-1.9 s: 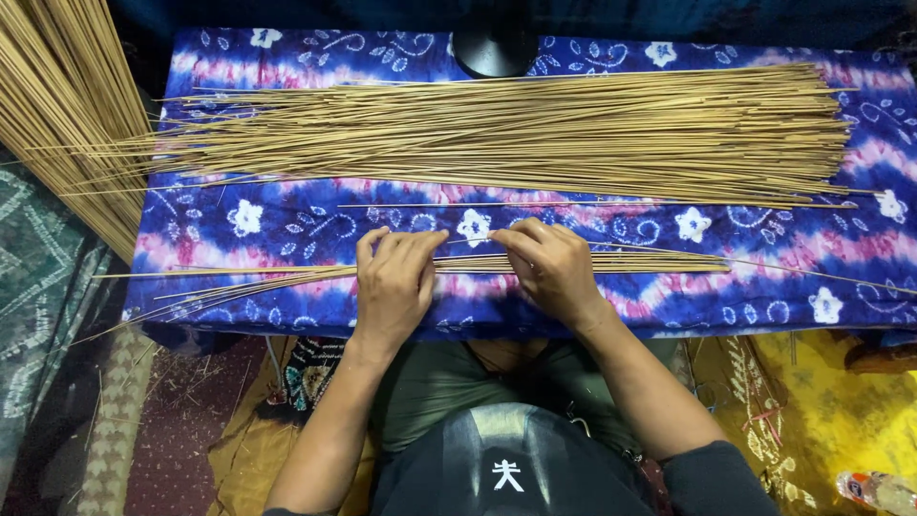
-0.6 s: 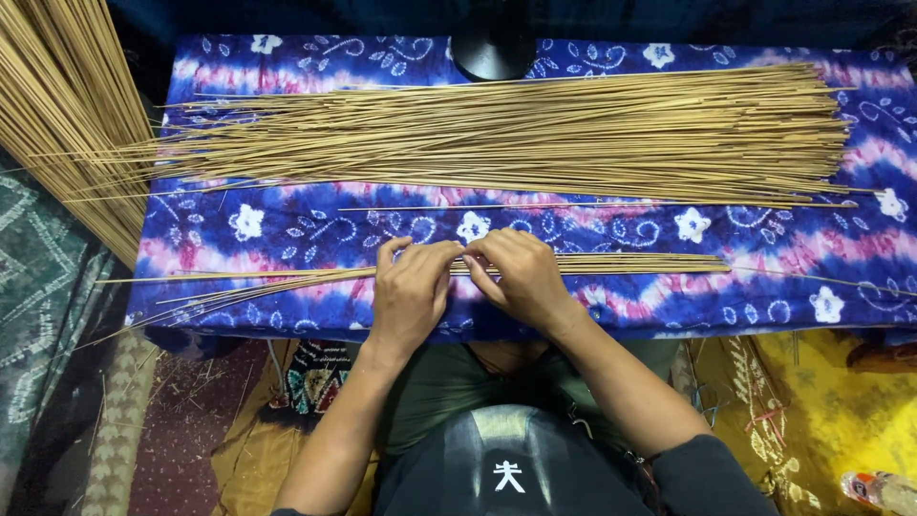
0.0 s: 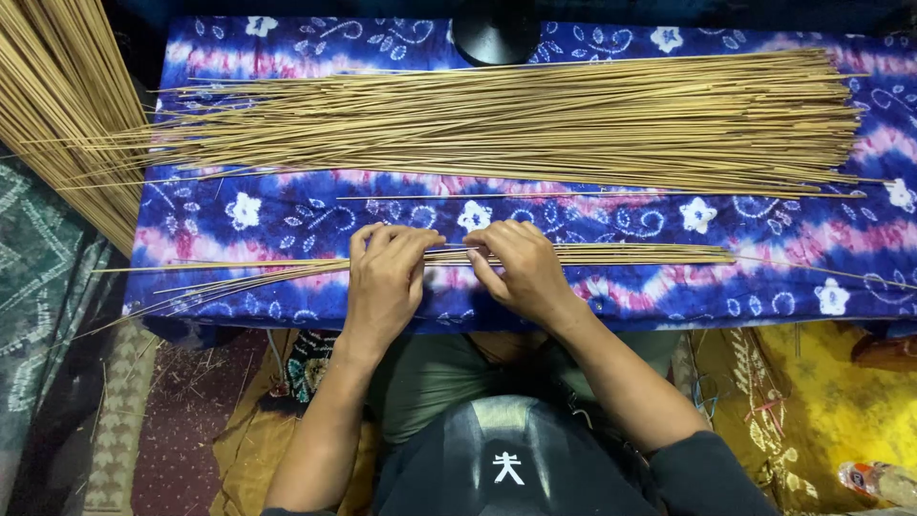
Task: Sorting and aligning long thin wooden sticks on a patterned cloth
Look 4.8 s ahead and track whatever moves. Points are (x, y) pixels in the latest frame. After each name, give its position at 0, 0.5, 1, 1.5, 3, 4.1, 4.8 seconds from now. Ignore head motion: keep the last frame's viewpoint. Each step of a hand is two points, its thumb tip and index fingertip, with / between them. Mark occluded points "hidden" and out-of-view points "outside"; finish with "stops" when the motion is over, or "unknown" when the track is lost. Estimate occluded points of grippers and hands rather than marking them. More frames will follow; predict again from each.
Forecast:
long thin wooden stick: (673, 249) (671, 236) (666, 234) (662, 231) (643, 228) (618, 230) (623, 237)
left hand: (424, 256)/(445, 242) (428, 252)/(445, 238) (415, 252)/(430, 252) (431, 254)/(448, 240) (413, 255)/(431, 232) (424, 256)/(439, 231) (458, 253)/(463, 251)
right hand: (468, 253)/(463, 244) (474, 242)/(466, 241) (472, 249)/(473, 247) (477, 244)/(471, 242) (498, 235)/(479, 232) (490, 237)/(471, 237) (490, 247)/(494, 248)

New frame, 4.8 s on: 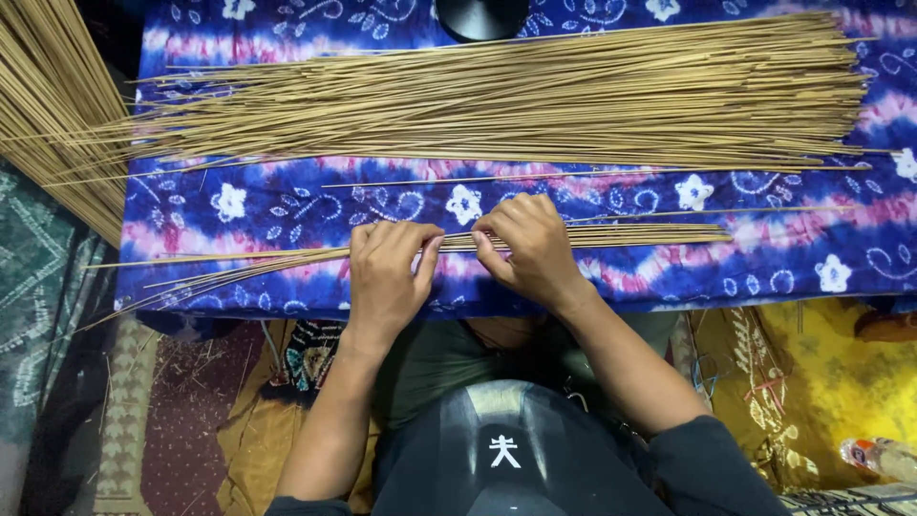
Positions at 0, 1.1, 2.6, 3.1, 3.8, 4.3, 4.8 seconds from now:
long thin wooden stick: (609, 218) (587, 229) (540, 212) (533, 215) (516, 213) (510, 213) (494, 207)
left hand: (440, 239)/(445, 237) (433, 248)/(434, 241) (448, 230)/(467, 215) (455, 229)/(473, 217) (459, 228)/(477, 217) (460, 233)/(478, 218) (444, 227)/(469, 206)
right hand: (473, 232)/(478, 233) (491, 236)/(509, 241) (514, 217)/(494, 210) (511, 217)/(496, 215) (510, 217)/(496, 209) (526, 217)/(521, 201) (579, 205)/(561, 191)

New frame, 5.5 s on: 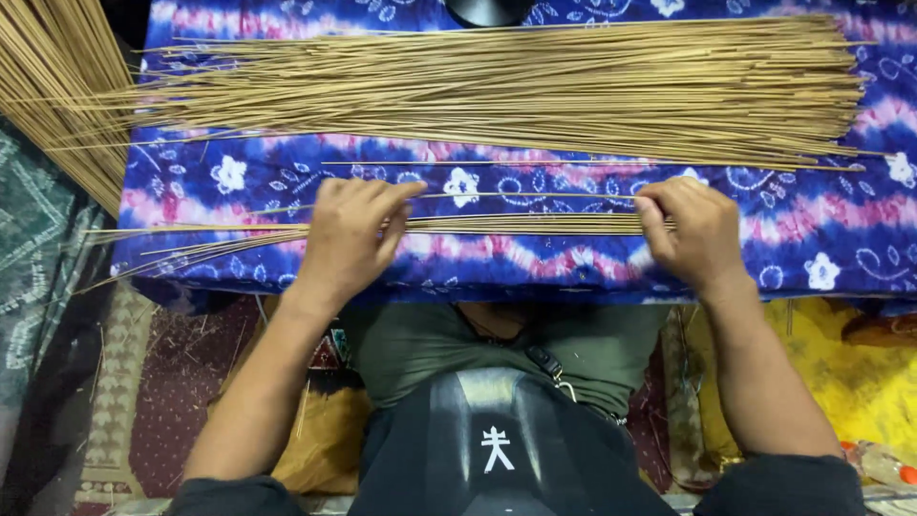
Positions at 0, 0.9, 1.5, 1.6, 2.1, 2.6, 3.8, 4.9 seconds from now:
left hand: (403, 213)/(426, 190) (355, 221)/(373, 202) (371, 228)/(370, 217) (369, 228)/(370, 215) (367, 230)/(371, 220) (358, 171)/(368, 153) (256, 103)/(259, 90) (239, 96)/(242, 78)
right hand: (639, 197)/(639, 199) (666, 215)/(651, 198) (636, 225)/(636, 213) (638, 225)/(637, 213) (640, 224)/(641, 214) (675, 178)/(670, 158) (631, 79)/(625, 65) (612, 70)/(608, 60)

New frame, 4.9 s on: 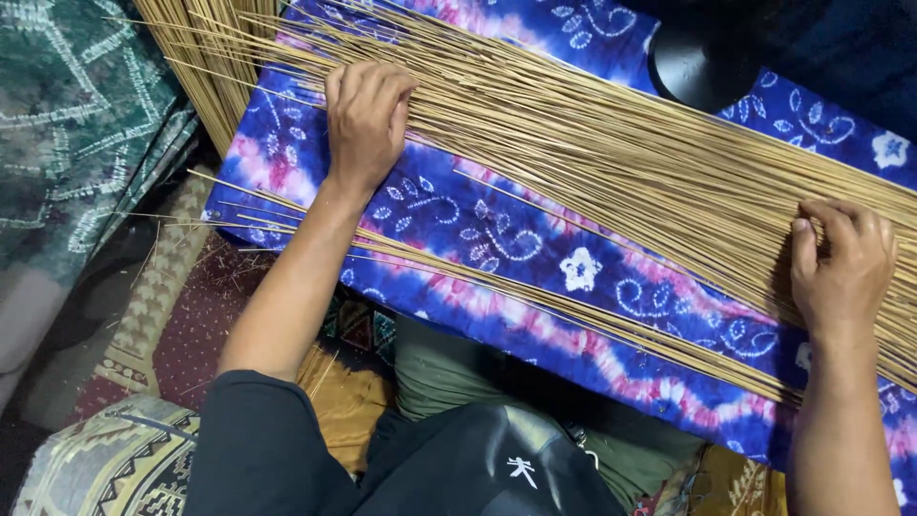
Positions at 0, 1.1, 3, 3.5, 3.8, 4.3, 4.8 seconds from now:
long thin wooden stick: hidden hidden (620, 48) (629, 66) (643, 171) (653, 227) (661, 226)
left hand: (401, 95)/(415, 82) (305, 60)/(313, 48) unknown
right hand: (804, 219)/(806, 207) (808, 222)/(811, 208) (911, 186)/(891, 178) unknown

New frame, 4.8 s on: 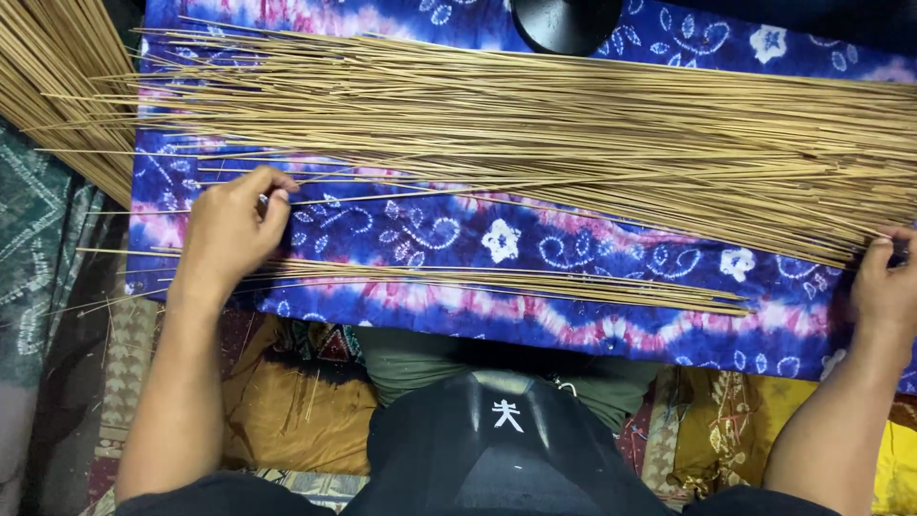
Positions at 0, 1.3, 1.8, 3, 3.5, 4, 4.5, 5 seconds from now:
long thin wooden stick: (566, 183) (558, 241) (508, 260) (514, 261) (519, 263) (523, 276) (528, 272) (533, 272)
left hand: (278, 195)/(292, 189) (304, 232)/(324, 213) (330, 259)/(338, 239) (268, 259)/(282, 248) (258, 270)/(275, 263) (240, 276)/(256, 267) (252, 265)/(259, 253) (253, 255)/(249, 249)
right hand: (886, 239)/(883, 230) (718, 256)/(729, 244) (401, 251)/(377, 249) (320, 252)/(291, 247) (317, 264)/(283, 263) (307, 268)/(266, 264) (298, 265)/(260, 257) (289, 260)/(261, 251)

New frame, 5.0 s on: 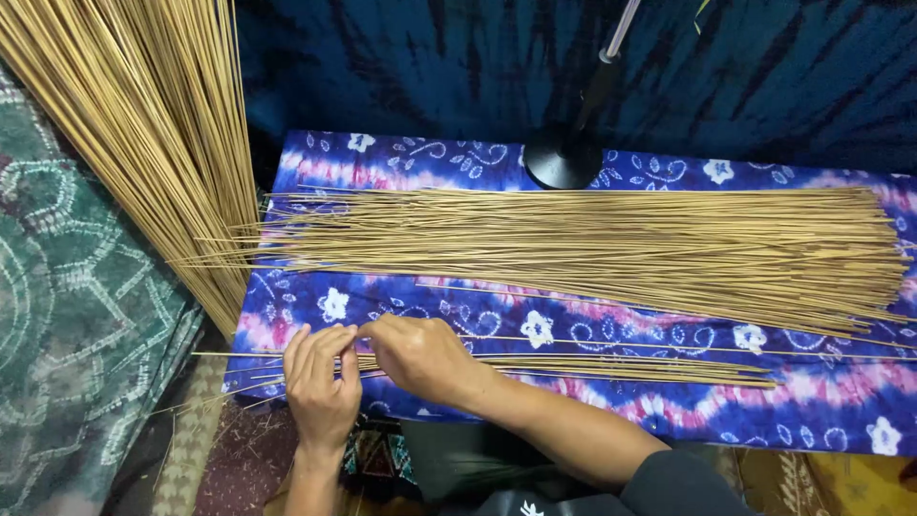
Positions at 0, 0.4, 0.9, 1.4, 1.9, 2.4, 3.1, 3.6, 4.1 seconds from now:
long thin wooden stick: (570, 341) (565, 332) (566, 337) (521, 345) (501, 356) (510, 333) (553, 330) (528, 312) (497, 302)
left hand: (352, 342)/(353, 334) (347, 339)/(352, 332) (351, 349)/(352, 337) (357, 333)/(360, 328) (359, 337)/(358, 336) (374, 334)/(372, 332) (415, 326)/(421, 322) (429, 311)/(435, 307) (452, 303)/(460, 296)
right hand: (383, 340)/(364, 333) (381, 334)/(369, 326) (382, 339)/(372, 336) (383, 335)/(367, 335) (379, 342)/(367, 343) (404, 331)/(394, 328) (442, 329)/(427, 325) (468, 308)/(455, 306) (485, 303)/(471, 301)

